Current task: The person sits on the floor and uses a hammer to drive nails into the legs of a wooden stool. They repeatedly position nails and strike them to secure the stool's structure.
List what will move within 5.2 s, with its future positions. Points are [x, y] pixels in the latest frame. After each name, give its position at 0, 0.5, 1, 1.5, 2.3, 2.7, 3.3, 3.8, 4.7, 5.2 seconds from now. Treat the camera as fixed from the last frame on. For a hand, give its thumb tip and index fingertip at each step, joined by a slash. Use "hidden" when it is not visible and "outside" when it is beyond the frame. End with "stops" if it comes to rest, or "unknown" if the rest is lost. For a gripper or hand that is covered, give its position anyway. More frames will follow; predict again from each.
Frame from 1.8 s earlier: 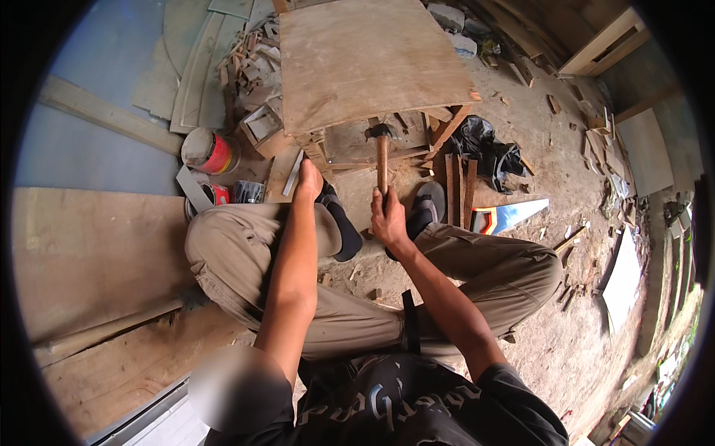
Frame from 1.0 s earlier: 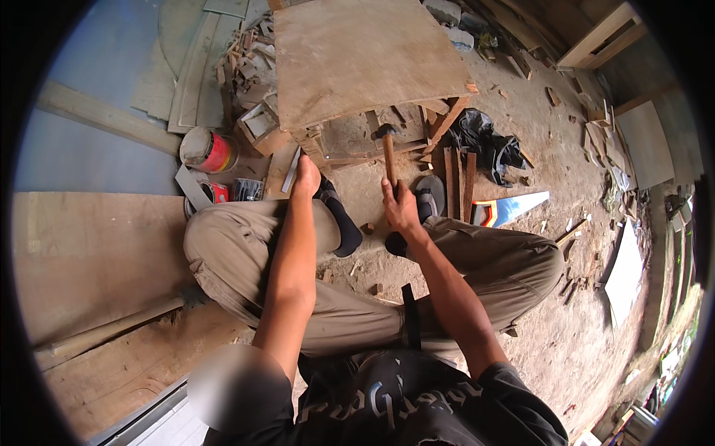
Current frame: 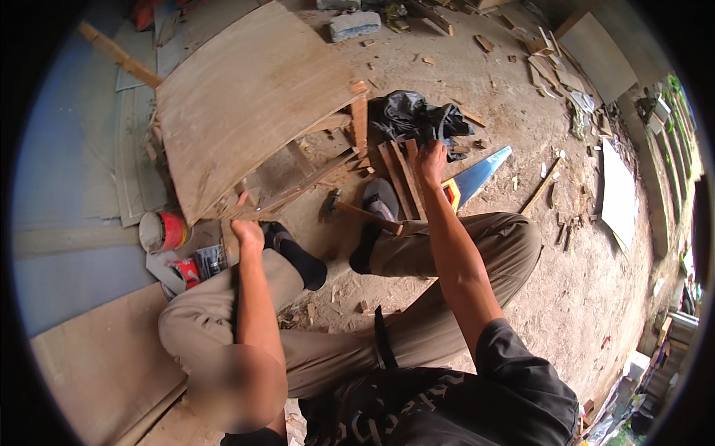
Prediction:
small metal nail: hidden hidden hidden hidden hidden hidden hidden [322, 194] [272, 196] [264, 201]
left hand: [232, 205]/[244, 189] [229, 216]/[240, 201] [229, 220]/[241, 205] [233, 218]/[241, 208] [231, 214]/[244, 201] [235, 218]/[248, 202] [272, 212]/[256, 214] [317, 197]/[325, 197] [278, 206]/[282, 204] [266, 206]/[260, 201]
right hand: [424, 148]/[430, 141] [412, 127]/[412, 124] [448, 128]/[451, 125] [433, 131]/[436, 134] [437, 137]/[439, 138] [438, 137]/[442, 138] [431, 141]/[436, 136] [325, 195]/[330, 188] [272, 195]/[278, 191] [264, 198]/[270, 193]

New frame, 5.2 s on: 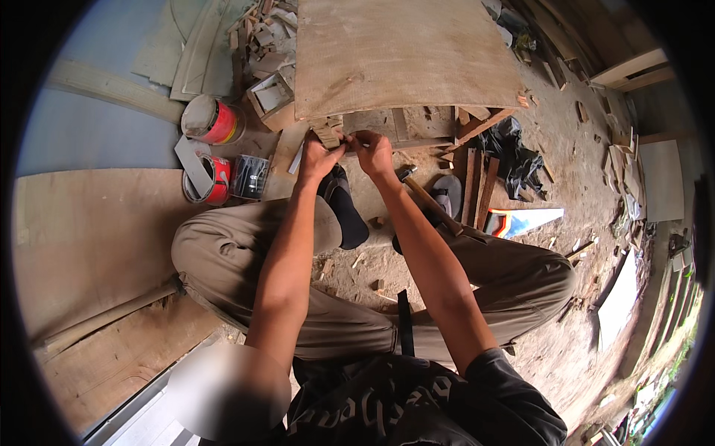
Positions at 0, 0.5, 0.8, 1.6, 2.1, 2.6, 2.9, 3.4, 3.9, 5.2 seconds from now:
claw hammer with wooden handle: [426, 198] [426, 198] [426, 198] [423, 195] [420, 186] [379, 165] [384, 162] [379, 164] [395, 163] [387, 162]
right hand: [348, 137]/[354, 136] [348, 141]/[350, 140] [349, 142]/[352, 141] [419, 200]/[428, 189] [420, 187]/[421, 200] [377, 170]/[382, 182] [378, 170]/[382, 182] [378, 171]/[385, 177] [390, 168]/[388, 178] [377, 175]/[381, 181]

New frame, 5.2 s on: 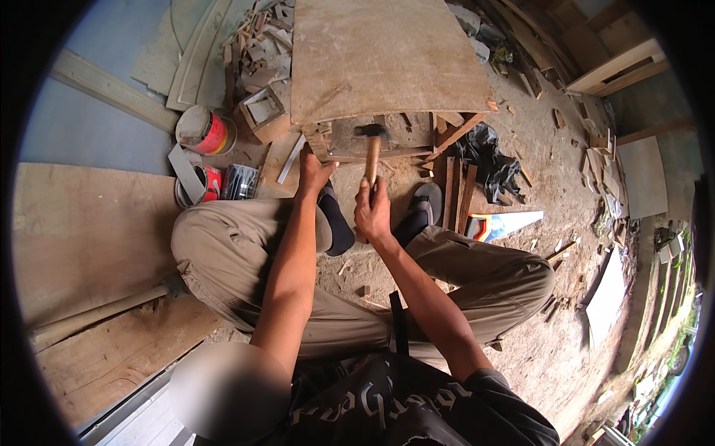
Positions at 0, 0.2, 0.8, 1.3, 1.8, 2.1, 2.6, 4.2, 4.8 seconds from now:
claw hammer with wooden handle: [371, 168] [373, 169] [369, 172] [375, 175] [381, 167] [372, 173] [386, 167] [350, 180] [366, 177]
left hand: [337, 162]/[327, 144] [337, 164]/[327, 145] [337, 154]/[330, 148] [335, 155]/[329, 151] [336, 165]/[327, 142] [335, 164]/[324, 140] [307, 140]/[317, 138] [300, 134]/[311, 126] [299, 134]/[313, 125]
right hand: [361, 181]/[365, 187] [368, 180]/[369, 185] [362, 184]/[366, 184] [368, 186]/[372, 189] [368, 183]/[367, 183] [364, 185]/[365, 191] [374, 179]/[376, 177] [347, 192]/[350, 190] [355, 192]/[360, 191]

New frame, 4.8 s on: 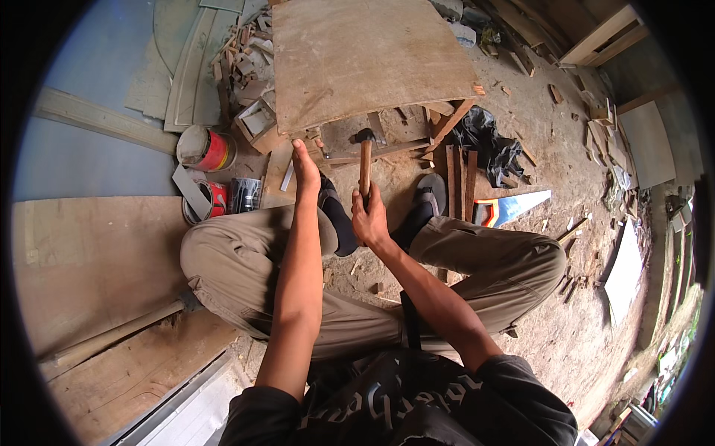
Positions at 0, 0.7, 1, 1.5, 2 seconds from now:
claw hammer with wooden handle: [364, 175] [349, 182] [364, 174] [374, 169] [345, 181]
right hand: [355, 191]/[360, 190] [358, 185]/[351, 198] [365, 186]/[352, 202] [362, 183]/[356, 193] [348, 190]/[350, 204]

